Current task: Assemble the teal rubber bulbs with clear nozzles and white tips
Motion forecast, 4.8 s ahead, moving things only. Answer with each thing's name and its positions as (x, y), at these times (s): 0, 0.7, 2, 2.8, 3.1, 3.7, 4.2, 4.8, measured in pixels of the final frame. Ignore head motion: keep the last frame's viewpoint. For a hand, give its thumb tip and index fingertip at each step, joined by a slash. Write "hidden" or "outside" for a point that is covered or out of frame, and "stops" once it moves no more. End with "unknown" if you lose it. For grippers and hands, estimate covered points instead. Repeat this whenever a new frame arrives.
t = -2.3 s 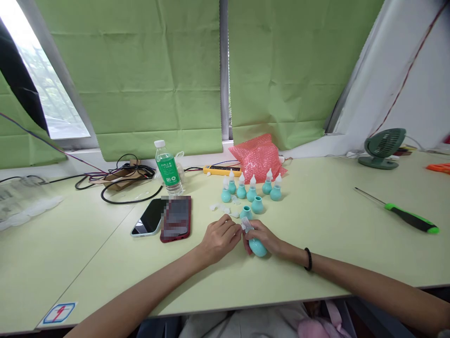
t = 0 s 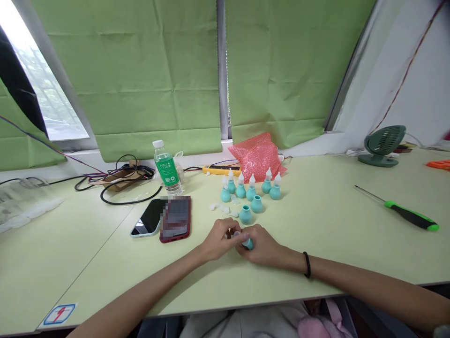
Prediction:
teal rubber bulb: (248, 243) (246, 241) (250, 247) (256, 228) (276, 189) (269, 198) stops
teal rubber bulb: (275, 192) (275, 192) (275, 192) (275, 192) hidden hidden hidden (285, 187)
clear plastic nozzle: (238, 236) (241, 235) (231, 211) (234, 214) stops
left hand: (246, 233)/(239, 240) (245, 229)/(235, 246) (228, 206)/(228, 212) (228, 214)/(230, 202) (225, 216)/(230, 213) (228, 226)/(233, 220) (230, 224)/(232, 220) (233, 222)/(234, 218)
right hand: (242, 246)/(246, 250) (240, 245)/(237, 250) (245, 251)/(247, 252) (255, 233)/(252, 227) (276, 189)/(276, 182) (267, 194)/(265, 189) (274, 183)/(280, 171) (281, 182)/(284, 171)

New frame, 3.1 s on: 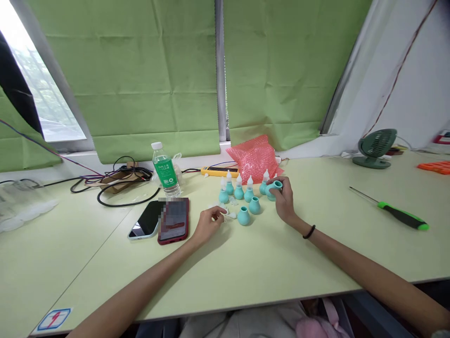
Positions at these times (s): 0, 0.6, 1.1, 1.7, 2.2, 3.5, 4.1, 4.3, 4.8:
teal rubber bulb: (273, 190) (267, 199) stops
teal rubber bulb: hidden hidden hidden (282, 189) (252, 227) (246, 237) stops
clear plastic nozzle: (274, 184) (275, 183) (275, 183) (282, 180) (241, 224) (239, 220) stops
white pointed tip: (275, 178) (275, 178) (277, 177) (283, 174) (232, 222) hidden hidden hidden hidden
left hand: (223, 218)/(228, 214) (227, 227)/(231, 222) (228, 226)/(231, 221) (231, 223)/(232, 219) (234, 222)/(233, 238) (238, 222)/(235, 223) stops
right hand: (273, 190)/(273, 184) (265, 195)/(263, 191) (272, 185)/(278, 173) (278, 183)/(281, 173) (241, 231)/(241, 226) (241, 221)/(236, 225) (242, 222)/(240, 226) (241, 222)/(240, 225) (240, 225)/(241, 224)

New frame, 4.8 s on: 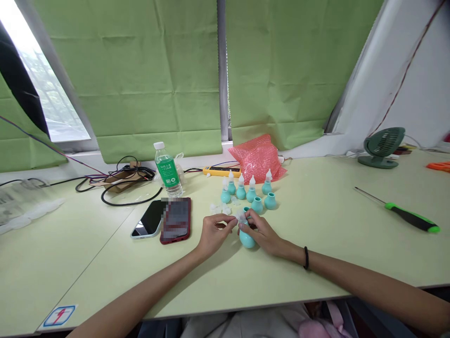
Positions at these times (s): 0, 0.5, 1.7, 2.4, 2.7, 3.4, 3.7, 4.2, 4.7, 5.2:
teal rubber bulb: (247, 238) (248, 239) (248, 231) (245, 240) (249, 238) (281, 185) (277, 194) stops
teal rubber bulb: (266, 189) (266, 189) (266, 189) (266, 189) (266, 189) (266, 189) (266, 189) (266, 189) (272, 177) (249, 231)
clear plastic nozzle: (241, 220) (242, 220) (235, 224) (233, 235) (229, 230) (234, 220) (235, 218) (235, 218) (235, 218) hidden
clear plastic nozzle: (269, 179) (269, 179) (269, 179) (269, 179) (269, 179) (269, 179) (269, 179) (269, 179) (279, 168) (239, 230)
white pointed tip: (269, 174) (269, 174) (269, 174) (269, 174) (269, 174) (269, 174) (269, 174) (269, 174) (282, 163) (233, 227)
left hand: (237, 222)/(238, 222) (237, 220)/(236, 224) (227, 211)/(227, 212) (240, 223)/(229, 241) (235, 217)/(227, 237) (233, 226)/(233, 219) (232, 225)/(230, 216) (226, 225)/(232, 217) (232, 225)/(229, 216) (235, 223)/(232, 229)
right hand: (242, 226)/(244, 225) (242, 224)/(242, 224) (239, 231)/(247, 235) (236, 244)/(233, 242) (241, 244)/(242, 243) (283, 180)/(278, 180) (277, 184)/(277, 186) (268, 187)/(266, 178) (268, 185)/(272, 170) (248, 239)/(237, 240)

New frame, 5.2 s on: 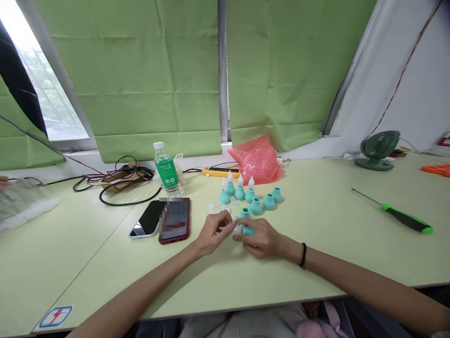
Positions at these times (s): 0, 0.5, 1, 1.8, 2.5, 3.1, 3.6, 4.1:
teal rubber bulb: (248, 231) (250, 231) (250, 227) (250, 224) (248, 222) (249, 227) (251, 228) (255, 224)
clear plastic nozzle: (238, 230) (236, 227) (232, 220) (237, 220) (235, 221) (237, 223) (237, 223) (238, 218)
white pointed tip: (232, 227) (222, 222) (222, 207) hidden hidden hidden hidden hidden
left hand: (234, 223)/(231, 230) (226, 206)/(223, 228) (228, 214)/(226, 199) (232, 221)/(238, 216) (232, 220)/(233, 223) (232, 219)/(233, 222) (231, 219)/(233, 222) (224, 211)/(224, 214)
right hand: (246, 239)/(235, 240) (246, 237)/(233, 231) (245, 230)/(238, 225) (246, 224)/(240, 225) (247, 225)/(241, 231) (246, 226)/(241, 227) (247, 230)/(244, 226) (250, 226)/(251, 221)

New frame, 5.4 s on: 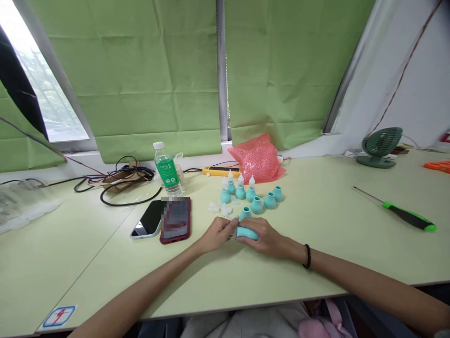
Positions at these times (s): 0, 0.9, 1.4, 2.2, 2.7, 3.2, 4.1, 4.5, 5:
teal rubber bulb: (247, 234) (278, 190) (287, 186) (285, 189) stops
teal rubber bulb: (250, 195) (250, 195) (250, 195) (250, 195) (250, 195) (250, 194) (251, 239) (252, 239) (252, 243)
clear plastic nozzle: (234, 231) (243, 236) (233, 218) (235, 219) (235, 219) hidden hidden hidden hidden
clear plastic nozzle: (252, 185) (252, 185) (252, 185) (252, 185) (252, 185) (251, 184) (245, 232) (242, 234) (241, 237)
white pointed tip: (252, 179) (252, 179) (252, 179) (252, 179) (252, 179) (252, 179) (242, 227) (234, 229) (229, 226)
left hand: (238, 221)/(229, 238) (249, 240)/(244, 237) (231, 225)/(239, 225) (236, 227)/(239, 209) (237, 226)/(239, 207) (238, 228)/(239, 207) (228, 225)/(233, 201) (233, 226)/(234, 232) (233, 211)/(226, 233)
right hand: (239, 240)/(237, 234) (268, 190)/(270, 184) (286, 180)/(287, 180) (288, 184)/(288, 180) (268, 176)/(266, 165) (249, 183)/(247, 172) (243, 238)/(235, 221) (241, 242)/(244, 241) (241, 246)/(244, 244)

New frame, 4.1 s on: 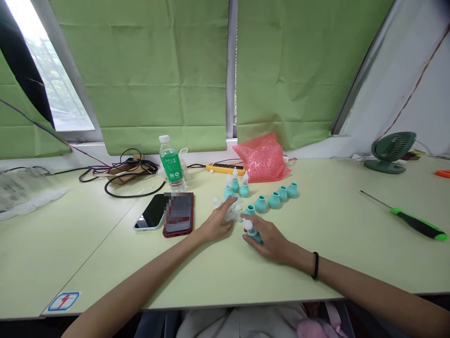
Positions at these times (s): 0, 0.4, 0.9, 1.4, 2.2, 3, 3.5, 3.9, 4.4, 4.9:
teal rubber bulb: (256, 237) (256, 237) (256, 241) (257, 235) (257, 240) (254, 240) (255, 233) (264, 226) (254, 231) (254, 236)
clear plastic nozzle: (250, 229) (246, 231) (244, 234) (248, 220) (248, 220) (249, 218) (245, 217) (253, 213) (238, 226) (238, 233)
white pointed tip: (247, 224) (238, 226) (234, 222) (227, 205) hidden hidden hidden hidden hidden hidden
left hand: (231, 222)/(237, 198) (237, 223)/(237, 229) (238, 208)/(230, 230) (229, 210)/(230, 204) (245, 221)/(246, 228) (243, 223)/(246, 223) (240, 222)/(240, 225) (227, 208)/(227, 209) (238, 211)/(237, 221) (246, 219)/(234, 236)
right hand: (246, 236)/(239, 218) (245, 240)/(247, 238) (245, 243)/(248, 241) (249, 224)/(248, 228) (251, 223)/(249, 227) (248, 225)/(253, 228) (252, 221)/(246, 225) (257, 215)/(254, 216) (243, 233)/(245, 234) (243, 240)/(239, 240)

